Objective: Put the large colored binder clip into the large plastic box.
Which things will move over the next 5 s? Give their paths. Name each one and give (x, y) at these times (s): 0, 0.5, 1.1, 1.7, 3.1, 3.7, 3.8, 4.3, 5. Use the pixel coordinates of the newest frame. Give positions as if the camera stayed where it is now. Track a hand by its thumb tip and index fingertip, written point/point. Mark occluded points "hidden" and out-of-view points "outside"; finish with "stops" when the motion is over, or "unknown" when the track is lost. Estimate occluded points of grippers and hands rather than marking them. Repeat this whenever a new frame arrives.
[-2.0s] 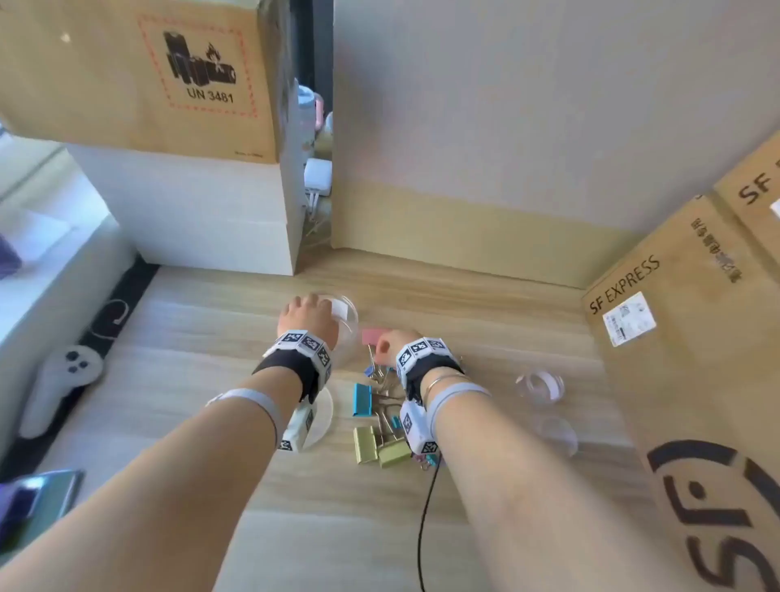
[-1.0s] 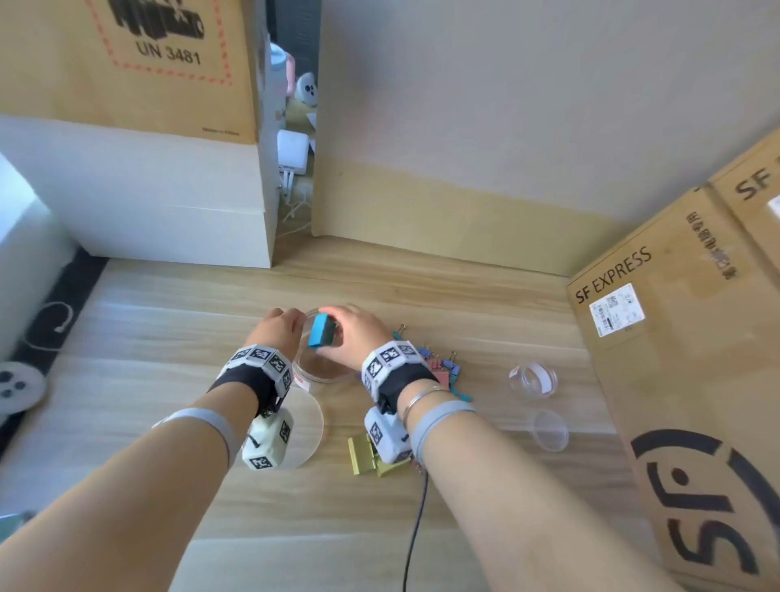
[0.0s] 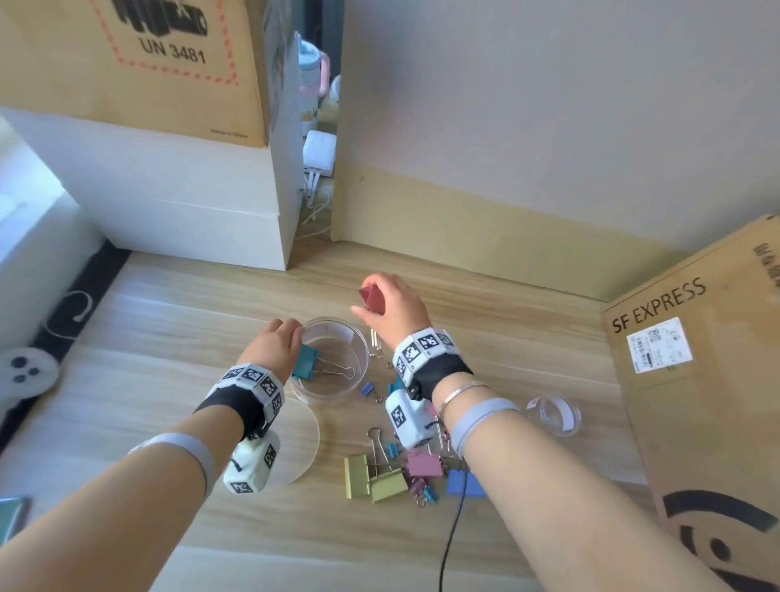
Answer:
large clear plastic box: (329, 360) (318, 367) (338, 364) (337, 364) (335, 378) (339, 379) (339, 380) (341, 382) (331, 384)
large pink binder clip: (372, 297) (327, 332) (352, 375) stops
large teal binder clip: (396, 387) (396, 387) (404, 366) (410, 348) (322, 404) stops
large pink binder clip: (445, 405) (445, 405) hidden hidden (333, 355) (317, 403) stops
large pink binder clip: (424, 464) (424, 464) (424, 464) (424, 464) hidden (417, 474) (419, 472) (383, 399) (334, 435)
left hand: (299, 326)/(301, 331) (299, 330)/(301, 335) (305, 334)/(305, 339) (304, 335)/(305, 340) (306, 341)/(309, 344) (305, 348)/(308, 351) (304, 349)/(307, 351) (306, 353)/(309, 355) (296, 355)/(299, 356)
right hand: (352, 308)/(365, 290) (309, 354)/(332, 336) (389, 337)/(385, 333) (397, 350)/(408, 334) (344, 377)/(326, 333) (414, 477)/(415, 444) (420, 484)/(413, 449) (386, 401)/(376, 372) (356, 411)/(363, 417)

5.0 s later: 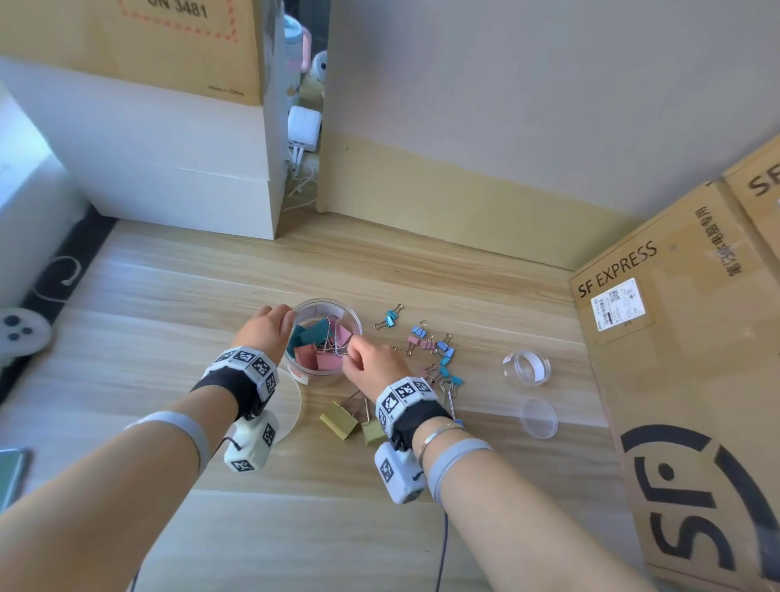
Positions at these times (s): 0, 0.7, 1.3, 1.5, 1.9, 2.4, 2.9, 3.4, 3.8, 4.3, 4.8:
large clear plastic box: (323, 339) (324, 339) (321, 344) (325, 345) (324, 344) (332, 356) stops
large yellow binder clip: (339, 420) (376, 367) (326, 371) stops
large yellow binder clip: (373, 431) (373, 431) (373, 431) (377, 430) (391, 384) (352, 362) (360, 351) stops
large blue binder clip: hidden hidden hidden hidden hidden hidden (446, 428) (424, 385) (321, 355) (321, 359) (348, 368)
left hand: (290, 311)/(292, 314) (289, 311)/(291, 314) (292, 315)/(293, 318) (293, 315)/(295, 318) (294, 315)/(295, 316) (310, 319)/(313, 318) (312, 319)/(315, 319) (313, 318)/(314, 319) (306, 322)/(309, 327) (307, 323)/(311, 327) (287, 392)/(284, 353)
right hand: (348, 359)/(355, 364) (374, 381)/(370, 360) (366, 339)/(357, 336) (379, 422)/(371, 404) (394, 399)/(378, 376) (369, 361)/(334, 360) (447, 442)/(441, 417) (419, 398)/(411, 374) (318, 366)/(311, 341) (311, 371)/(308, 348) (372, 327)/(367, 334)

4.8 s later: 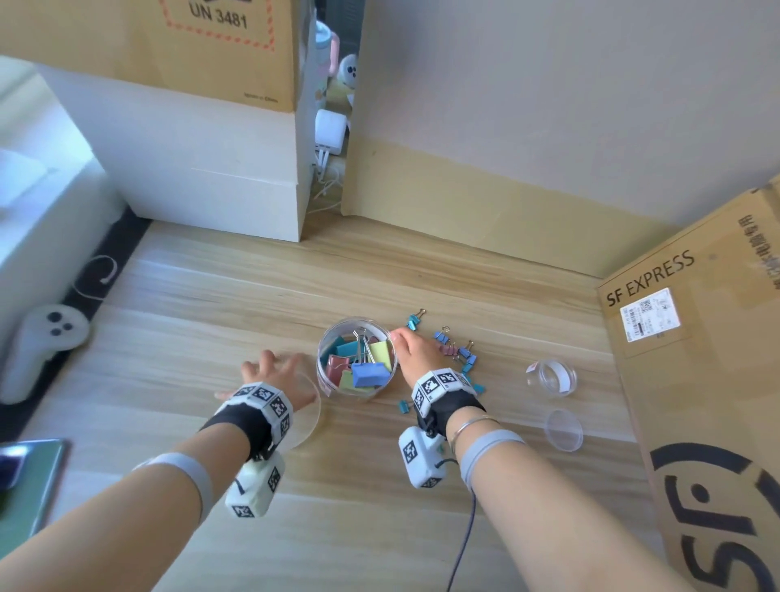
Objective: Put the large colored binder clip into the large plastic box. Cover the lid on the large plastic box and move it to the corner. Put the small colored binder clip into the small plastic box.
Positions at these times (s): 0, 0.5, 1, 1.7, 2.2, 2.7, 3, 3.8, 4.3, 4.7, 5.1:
large clear plastic box: (357, 359) (359, 359) (373, 360) (344, 358) (345, 358) (362, 354) (391, 290) (409, 244) stops
large round plastic lid: (290, 409) (274, 332) (362, 353) (349, 349) (350, 350) (362, 348) (391, 284) (413, 234) stops
small clear plastic box: (551, 378) (551, 378) (551, 378) (551, 378) (551, 378) (551, 378) (551, 378) (537, 373) (529, 369) (375, 332) (359, 342)
left hand: (310, 394)/(307, 355) (325, 348)/(298, 290) (399, 376)/(398, 322) (347, 403)/(323, 330) (348, 400)/(327, 327) (349, 399)/(337, 327) (371, 327)/(364, 267) (389, 271)/(379, 237) (378, 309)/(380, 292) (341, 351)/(349, 315) (363, 372)/(350, 320)
right hand: (396, 332)/(390, 339) (401, 334)/(391, 352) (409, 331)/(400, 325) (324, 392)/(335, 320) (332, 398)/(342, 316) (367, 346)/(387, 303) (408, 280)/(417, 252) (438, 253)/(448, 231) (523, 369)/(536, 355) (366, 349)/(372, 314) (418, 325)/(413, 305)

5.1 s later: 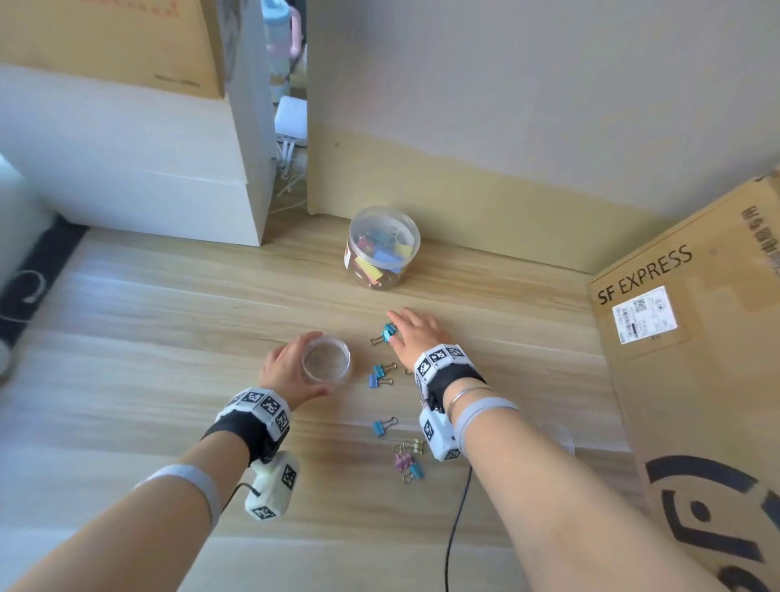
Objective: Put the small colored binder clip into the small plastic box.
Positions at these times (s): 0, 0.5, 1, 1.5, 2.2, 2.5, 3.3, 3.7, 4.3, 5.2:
small clear plastic box: (325, 360) (330, 363) (331, 363) (327, 364) (330, 361) (330, 362) (328, 362) (328, 362) (328, 364) (320, 378)
bunch of small blue and pink clips: (426, 358) (420, 357) (408, 371) (346, 348) (333, 365) (333, 365) (333, 365) (333, 365) hidden hidden
small teal binder clip: (389, 331) (390, 364) (390, 364) (381, 373) (370, 386) (378, 380) hidden hidden hidden hidden
small teal binder clip: (379, 371) (379, 371) (379, 371) (379, 371) (379, 371) (379, 371) (379, 371) (362, 390) hidden hidden
left hand: (332, 392)/(317, 333) (332, 392)/(319, 339) (334, 389)/(320, 339) (335, 388)/(321, 336) (334, 389)/(320, 338) (334, 389)/(321, 338) (332, 389)/(320, 337) (331, 389)/(319, 338) (330, 389)/(321, 339) (324, 407)/(316, 353)
right hand: (393, 336)/(388, 313) (411, 375)/(423, 338) (404, 375)/(405, 373) (332, 352)/(330, 348) (365, 400)/(360, 374) (374, 385)/(369, 384) (346, 413)/(357, 373) (362, 398)/(361, 385) (350, 365)/(345, 348) (373, 423)/(365, 410)

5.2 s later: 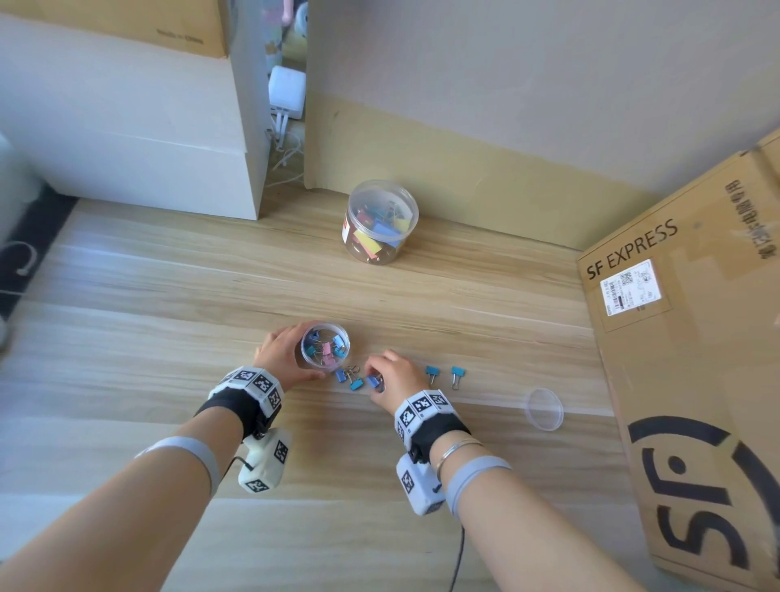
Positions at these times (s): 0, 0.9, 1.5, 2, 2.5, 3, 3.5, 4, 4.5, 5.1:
small clear plastic box: (324, 347) (316, 355) (317, 353) (334, 361) (335, 360) (332, 361) (347, 370) (347, 372) (359, 377) (379, 371)
small blue binder clip: (340, 376) (340, 376) (362, 361) hidden hidden hidden hidden hidden hidden hidden
small teal binder clip: (357, 383) (357, 383) (370, 368) hidden hidden hidden hidden hidden hidden hidden
small pink binder clip: hidden hidden hidden (396, 377) (386, 385) (341, 358) hidden hidden hidden hidden
bunch of small pink, gold and teal clips: (404, 425) (404, 425) (404, 425) (404, 425) (406, 425) (407, 424) (408, 423) (406, 399) hidden hidden
small teal binder clip: (457, 373) (457, 373) (457, 373) (457, 373) (457, 373) (457, 373) (457, 373) (457, 373) (442, 367) (421, 357)
left hand: (326, 376)/(317, 325) (319, 388)/(311, 335) (320, 385)/(310, 334) (336, 387)/(326, 335) (339, 386)/(327, 335) (339, 384)/(330, 334) (349, 396)/(342, 344) (350, 398)/(342, 347) (359, 403)/(355, 351) (381, 398)/(374, 345)
right hand: (374, 391)/(366, 379) (358, 374)/(355, 357) (362, 365)/(361, 356) (404, 381)/(421, 362) (393, 388)/(384, 386) (347, 362)/(334, 361) (402, 448)/(400, 402) (395, 404)/(400, 399) (412, 361)/(412, 349) (419, 364)/(420, 355)

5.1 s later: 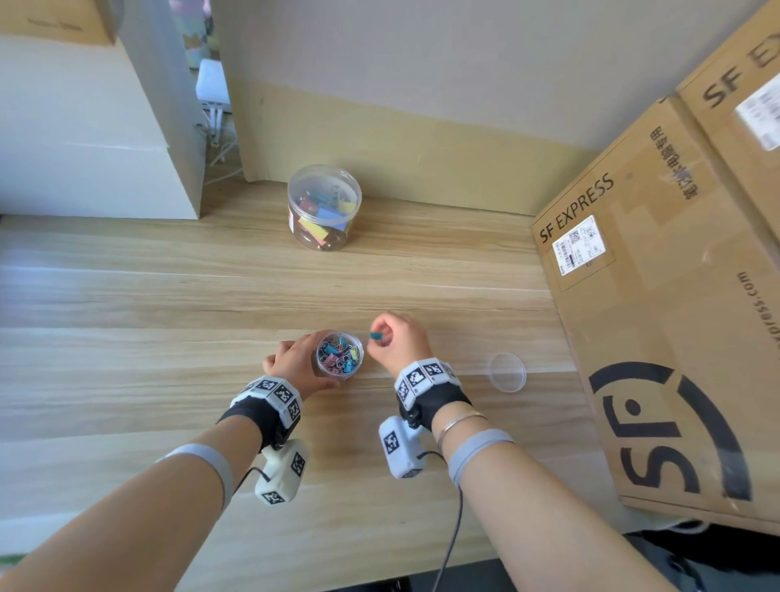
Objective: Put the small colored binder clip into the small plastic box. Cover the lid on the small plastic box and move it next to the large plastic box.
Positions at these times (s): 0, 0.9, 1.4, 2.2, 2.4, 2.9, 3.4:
small clear plastic box: (338, 355) (353, 345) (348, 348) (360, 335) (383, 302) (408, 228) (398, 229)
small round plastic lid: (506, 372) (415, 325) (349, 342) (360, 331) (384, 295) (412, 220) (401, 220)
left hand: (341, 381)/(330, 331) (357, 370)/(346, 323) (355, 365)/(339, 326) (362, 360)/(351, 315) (386, 328)/(371, 285) (410, 251)/(395, 219) (391, 255)/(375, 222)
right hand: (374, 342)/(375, 334) (399, 337)/(411, 312) (349, 366)/(338, 322) (364, 328)/(372, 312) (393, 293)/(397, 280) (415, 230)/(419, 205) (412, 234)/(413, 224)

